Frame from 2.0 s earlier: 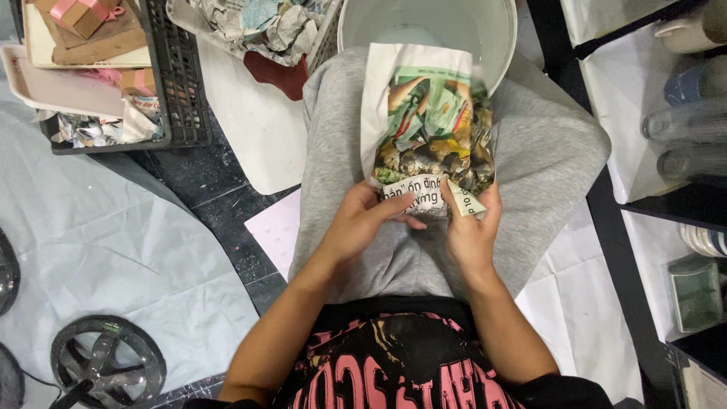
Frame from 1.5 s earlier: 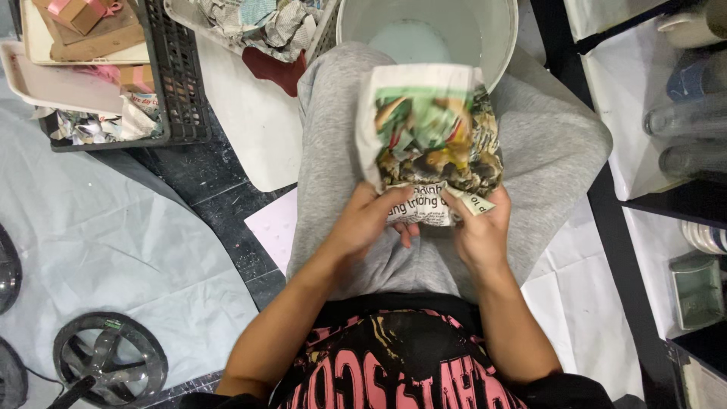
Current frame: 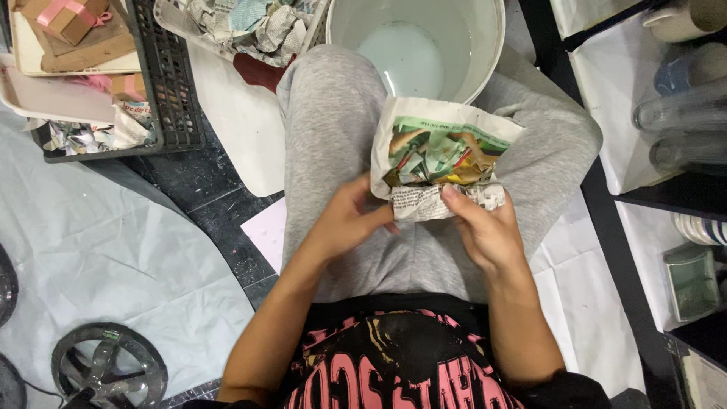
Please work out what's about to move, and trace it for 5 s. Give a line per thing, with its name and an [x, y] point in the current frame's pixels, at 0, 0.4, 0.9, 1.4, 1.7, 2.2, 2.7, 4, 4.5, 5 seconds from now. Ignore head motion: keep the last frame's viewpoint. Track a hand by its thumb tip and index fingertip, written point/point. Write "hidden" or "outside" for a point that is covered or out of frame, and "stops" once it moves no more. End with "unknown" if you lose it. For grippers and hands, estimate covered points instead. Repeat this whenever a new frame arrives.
newspaper sheet with green photo: [441, 161] [434, 183] [430, 177] [442, 174] [423, 169] [431, 160] [455, 163] [433, 191] [455, 186] [437, 206]
left hand: [399, 207]/[408, 180] [384, 230]/[394, 210] [390, 214]/[392, 180] [389, 229]/[397, 164] [420, 211]/[420, 167] [410, 185]/[413, 169] [392, 175]/[391, 169] [393, 215]/[418, 174] [402, 206]/[410, 197] [396, 216]/[408, 190]
right hand: [449, 190]/[446, 165] [447, 195]/[445, 161] [441, 210]/[436, 175] [451, 186]/[440, 166] [437, 193]/[432, 169] [433, 199]/[450, 158] [459, 181]/[462, 159] [459, 208]/[443, 200] [475, 193]/[453, 179] [446, 212]/[434, 201]

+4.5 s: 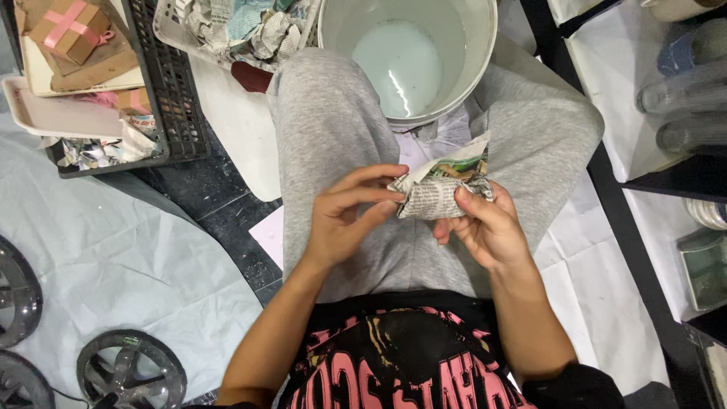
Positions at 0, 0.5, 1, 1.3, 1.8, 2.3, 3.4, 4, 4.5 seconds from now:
newspaper sheet with green photo: [443, 185] [427, 206] [416, 218] [405, 215] [394, 226] [415, 200] [515, 105] outside outside
left hand: [390, 209]/[398, 199] [386, 219]/[396, 192] [382, 219]/[391, 205] [373, 210]/[394, 197] [440, 242]/[432, 212] [466, 206]/[452, 186] [553, 132]/[533, 66] outside outside
right hand: [465, 190]/[444, 178] [436, 211]/[424, 200] [419, 217]/[444, 210] [392, 235]/[424, 209] [447, 184]/[435, 187] [407, 202]/[406, 174] [463, 128]/[469, 108] outside outside

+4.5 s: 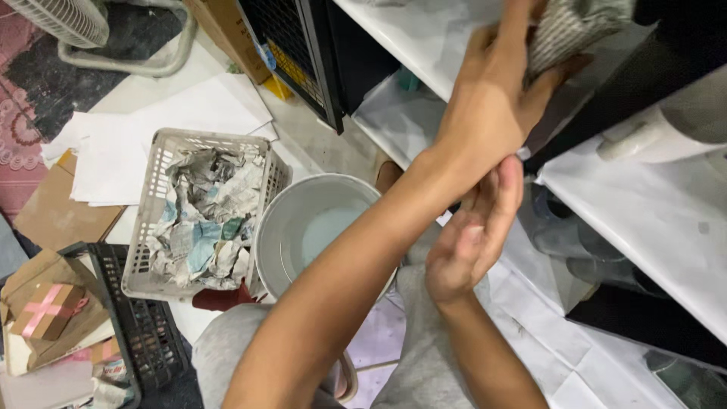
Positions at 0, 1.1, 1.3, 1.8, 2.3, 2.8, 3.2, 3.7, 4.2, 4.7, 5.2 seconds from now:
newspaper sheet with green photo: [574, 28] outside outside hidden hidden hidden hidden hidden hidden hidden hidden
newspaper sheet with blue patch and red headline: [204, 244] [204, 244] [204, 244] [204, 244] [204, 244] [204, 244] [218, 237] [179, 246] [267, 265] [320, 276] [346, 273]
left hand: [564, 65]/outside [604, 34]/[619, 20] [609, 27]/outside [446, 125]/[462, 97] [220, 264]/[220, 256] [249, 281]/[246, 275] [233, 276]/[226, 272] [165, 266]/[162, 250] [224, 309]/[224, 282] [266, 313]/[246, 284] [310, 326]/[296, 282]
right hand: [468, 238]/[507, 174] [429, 241]/[445, 177] [424, 237]/[434, 181] [424, 200]/[422, 174] [325, 238]/[324, 219] [301, 266]/[302, 245] [313, 267]/[318, 248] [306, 271]/[304, 249] [344, 279]/[341, 245] [391, 271]/[394, 229] [423, 223]/[418, 213]

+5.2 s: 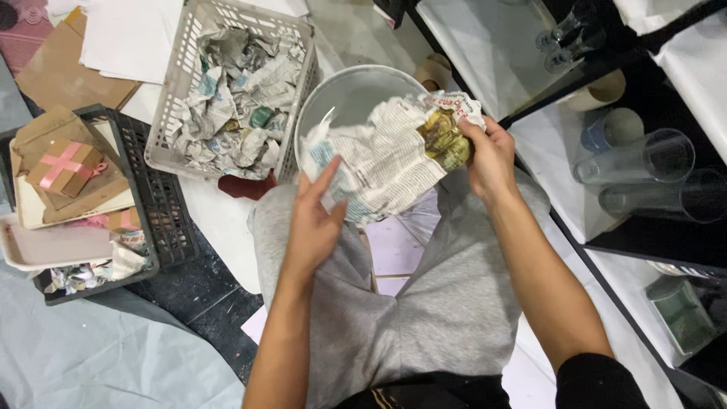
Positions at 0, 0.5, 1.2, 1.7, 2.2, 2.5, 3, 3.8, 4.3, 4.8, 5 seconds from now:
newspaper sheet with blue patch and red headline: [386, 157] [372, 145] [366, 152] [356, 174] [367, 270] [404, 313] [435, 295] [403, 258] [413, 302] [441, 291] [459, 295]
small clear glass: [565, 28] [565, 28] [561, 20] [436, 123] [388, 316] [400, 380] [417, 362] hidden hidden hidden hidden
left hand: [347, 201]/[340, 152] [351, 193]/[324, 134] [353, 197]/[340, 147] [354, 198]/[347, 162] [320, 294]/[324, 249] [374, 320]/[376, 290] [390, 321]/[392, 278] [397, 315]/[401, 286] [409, 316]/[410, 292] [419, 322]/[409, 301] [405, 315]/[420, 313]
right hand: [464, 121]/[459, 113] [488, 31]/[526, 9] [503, 20]/[525, 20] [424, 113]/[435, 111] [382, 308]/[403, 264] [395, 358]/[405, 332] [411, 338]/[420, 322] [403, 338]/[412, 306] [435, 344]/[455, 319] [461, 313]/[465, 302] [470, 316]/[474, 305]

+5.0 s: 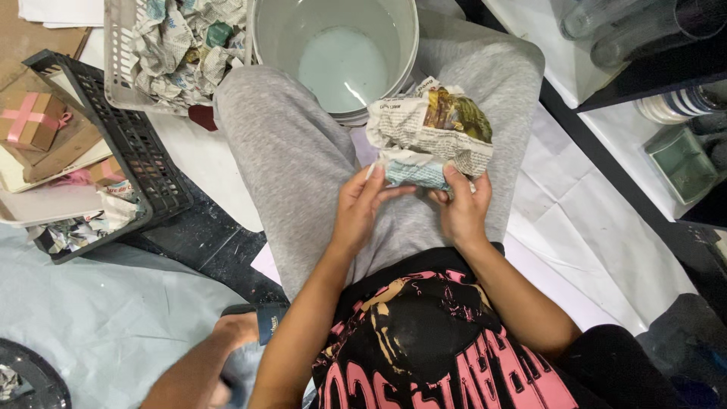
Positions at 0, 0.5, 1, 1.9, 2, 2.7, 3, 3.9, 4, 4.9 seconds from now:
newspaper sheet with blue patch and red headline: [429, 136] [408, 152] [408, 161] [406, 180] [405, 181] [396, 181] [399, 176] [407, 176] [407, 176] [416, 178]
left hand: [381, 174]/[396, 171] [378, 189]/[386, 167] [391, 191]/[394, 168] [408, 202]/[406, 177] [407, 200]/[407, 180] [379, 173]/[385, 175] [381, 182]/[384, 170] [411, 208]/[406, 177] [406, 203]/[403, 175] [412, 208]/[411, 183]
right hand: [448, 169]/[451, 159] [430, 181]/[430, 167] [427, 178]/[426, 172] [419, 184]/[418, 181] [417, 185]/[415, 185] [447, 205]/[418, 162] [418, 234]/[403, 174] [422, 191]/[419, 169] [420, 190]/[416, 170] [425, 188]/[422, 167]

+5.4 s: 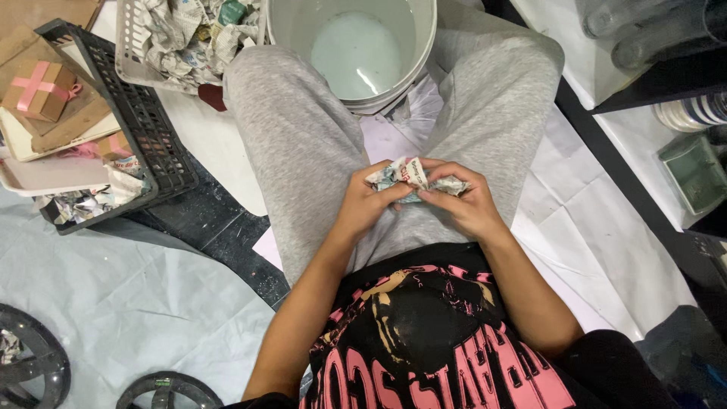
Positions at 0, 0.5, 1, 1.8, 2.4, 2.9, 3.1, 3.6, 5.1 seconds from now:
newspaper sheet with blue patch and red headline: [411, 180] [431, 175] [434, 186] [402, 190] [375, 151] outside outside outside hidden
left hand: [412, 187]/[413, 174] [394, 186]/[407, 165] [399, 200]/[406, 177] [398, 205]/[399, 182] [393, 145]/[371, 130] [460, 8]/outside outside outside outside
right hand: [424, 195]/[425, 181] [447, 173]/[443, 161] [447, 177]/[438, 168] [428, 174]/[423, 171] [420, 129]/[411, 140] [480, 10]/[466, 8] outside outside [423, 2]/[419, 8]

